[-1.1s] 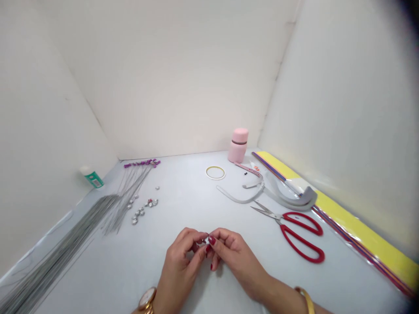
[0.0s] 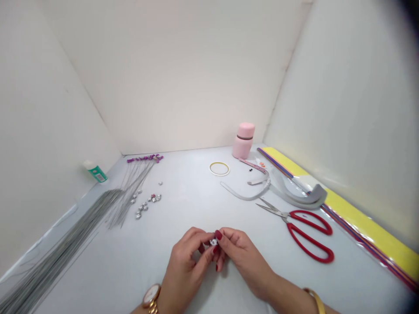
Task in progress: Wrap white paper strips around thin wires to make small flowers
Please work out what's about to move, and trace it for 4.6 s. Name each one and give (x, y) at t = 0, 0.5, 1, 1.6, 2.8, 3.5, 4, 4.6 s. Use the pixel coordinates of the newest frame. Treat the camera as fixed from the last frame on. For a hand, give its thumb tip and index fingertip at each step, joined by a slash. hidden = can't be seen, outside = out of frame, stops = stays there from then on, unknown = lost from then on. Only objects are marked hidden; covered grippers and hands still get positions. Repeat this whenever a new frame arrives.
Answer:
left hand: (213, 247)/(220, 244) (208, 245)/(217, 247) (208, 243)/(215, 250) (208, 239)/(216, 241) (207, 242)/(216, 238) (209, 240)/(215, 239) (210, 242)/(216, 246) (209, 244)/(219, 234)
right hand: (216, 232)/(214, 251) (215, 235)/(217, 254) (215, 240)/(212, 255) (215, 234)/(215, 257) (215, 234)/(216, 254) (216, 236)/(217, 257) (218, 245)/(223, 262) (214, 235)/(215, 252)

